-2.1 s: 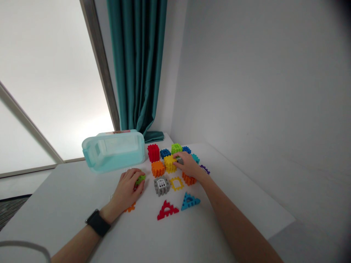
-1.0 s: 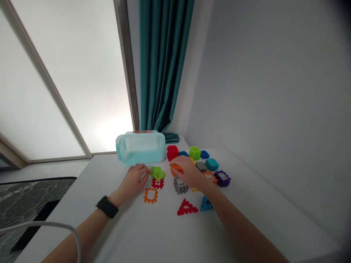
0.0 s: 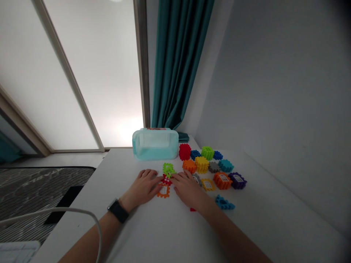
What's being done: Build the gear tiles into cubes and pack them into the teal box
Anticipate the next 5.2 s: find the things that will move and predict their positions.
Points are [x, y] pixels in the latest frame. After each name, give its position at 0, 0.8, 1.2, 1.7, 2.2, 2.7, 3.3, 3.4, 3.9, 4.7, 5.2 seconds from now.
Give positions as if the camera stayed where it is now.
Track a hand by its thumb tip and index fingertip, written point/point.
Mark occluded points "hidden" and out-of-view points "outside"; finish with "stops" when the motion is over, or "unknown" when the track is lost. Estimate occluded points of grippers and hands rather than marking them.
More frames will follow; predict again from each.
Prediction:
red gear tile with white window: [166, 180] [157, 178] [156, 180] [157, 181] [155, 181] [155, 182] [155, 174] [156, 174] [157, 173] [167, 182] [159, 175]
left hand: [161, 186]/[165, 180] [150, 182]/[154, 181] [150, 184]/[153, 182] [150, 183]/[153, 182] [150, 186]/[151, 178] [148, 187]/[152, 181] [148, 181]/[153, 178] [149, 180]/[153, 179] [151, 180]/[148, 174] [161, 193]/[162, 173] [156, 183]/[155, 169]
right hand: [176, 186]/[169, 181] [175, 187]/[168, 181] [170, 191]/[164, 187] [164, 197]/[159, 192] [166, 197]/[159, 192] [166, 197]/[159, 191] [165, 200]/[158, 196] [164, 201]/[158, 196] [168, 184]/[163, 180] [171, 177]/[168, 175] [169, 184]/[162, 174]

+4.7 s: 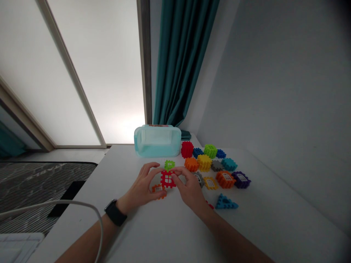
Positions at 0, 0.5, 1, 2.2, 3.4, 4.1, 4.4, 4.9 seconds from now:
red gear tile with white window: [168, 179] [161, 172] [163, 174] [164, 175] [162, 178] stops
left hand: [163, 190]/[164, 170] [158, 180]/[157, 166] [160, 183]/[159, 168] [156, 179]/[160, 174] [158, 186]/[159, 172] [153, 175]/[156, 173] [153, 175]/[156, 174] [159, 184]/[161, 172]
right hand: [173, 174]/[170, 173] [171, 181]/[165, 172] [171, 181]/[165, 175] [169, 183]/[165, 174] stops

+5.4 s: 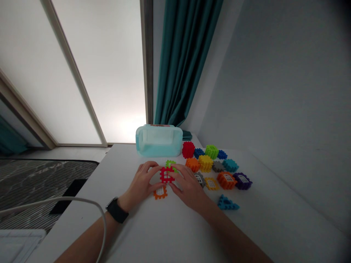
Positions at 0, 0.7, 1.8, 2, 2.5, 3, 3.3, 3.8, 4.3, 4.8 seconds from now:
red gear tile with white window: [167, 175] [178, 160] [191, 141] [190, 141] [190, 142] [190, 142] [190, 143] [190, 140] stops
left hand: [164, 184]/[163, 169] [175, 168]/[173, 158] [178, 160]/[177, 154] [177, 161]/[177, 156] [178, 161]/[178, 157] [178, 161]/[178, 158] [177, 161]/[178, 158] [171, 159]/[174, 157] [165, 168]/[171, 165] [166, 166]/[169, 167]
right hand: [172, 183]/[167, 175] [182, 168]/[177, 162] [193, 147]/[190, 143] [192, 147]/[189, 142] [193, 147]/[190, 143] [193, 148]/[190, 144] [193, 148]/[190, 144] [193, 149]/[188, 146] [182, 163]/[178, 160] [183, 164]/[177, 162]

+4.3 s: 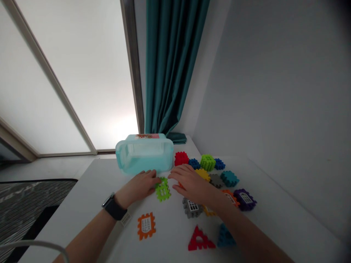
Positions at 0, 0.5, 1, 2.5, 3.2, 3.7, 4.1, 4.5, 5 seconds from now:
lime green gear tile with white window: [162, 189] [163, 190] [164, 190] [166, 176] [166, 174] [166, 175] [166, 177] [167, 172] [167, 179]
left hand: [153, 189]/[161, 185] [155, 187]/[159, 187] [160, 201]/[158, 187] [161, 182]/[162, 171] [161, 181]/[160, 168] [160, 182]/[161, 169] [159, 183]/[163, 169] [158, 174]/[160, 170] [158, 175]/[162, 173]
right hand: [173, 186]/[168, 181] [173, 187]/[167, 183] [173, 187]/[168, 183] [172, 177]/[167, 167] [173, 179]/[166, 167] [174, 182]/[167, 168] [175, 177]/[171, 175] [174, 177]/[175, 174] [175, 186]/[168, 171]

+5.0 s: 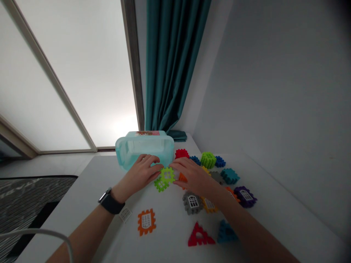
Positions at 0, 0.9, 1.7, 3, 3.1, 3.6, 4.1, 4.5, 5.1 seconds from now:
lime green gear tile with white window: [168, 175] [167, 167] [166, 175] [169, 171] [169, 171] [170, 169] [167, 166] [170, 168] [172, 170]
left hand: [159, 171]/[162, 170] [158, 170]/[160, 165] [158, 173]/[162, 170] [163, 167]/[161, 174] [162, 167]/[161, 175] [165, 169]/[164, 175] [165, 175]/[161, 163] [166, 176]/[163, 164] [170, 179]/[166, 166]
right hand: [175, 182]/[168, 168] [174, 176]/[173, 166] [173, 181]/[166, 167] [174, 167]/[170, 167] [174, 168]/[170, 168] [176, 167]/[173, 169] [173, 175]/[170, 167] [173, 176]/[170, 169] [176, 177]/[172, 171]

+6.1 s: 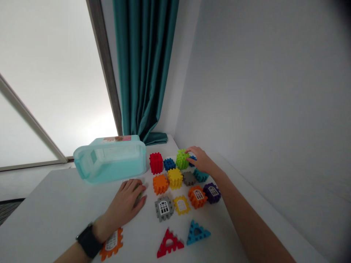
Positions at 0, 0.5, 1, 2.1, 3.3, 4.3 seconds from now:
plain lime green gear tile: [139, 196] [139, 190] [176, 169] [183, 154] [183, 156] [184, 157]
left hand: [143, 197]/[146, 193] [146, 186]/[149, 182] [179, 172]/[182, 164] [179, 159]/[182, 152] [179, 159]/[181, 155] [176, 160]/[178, 156]

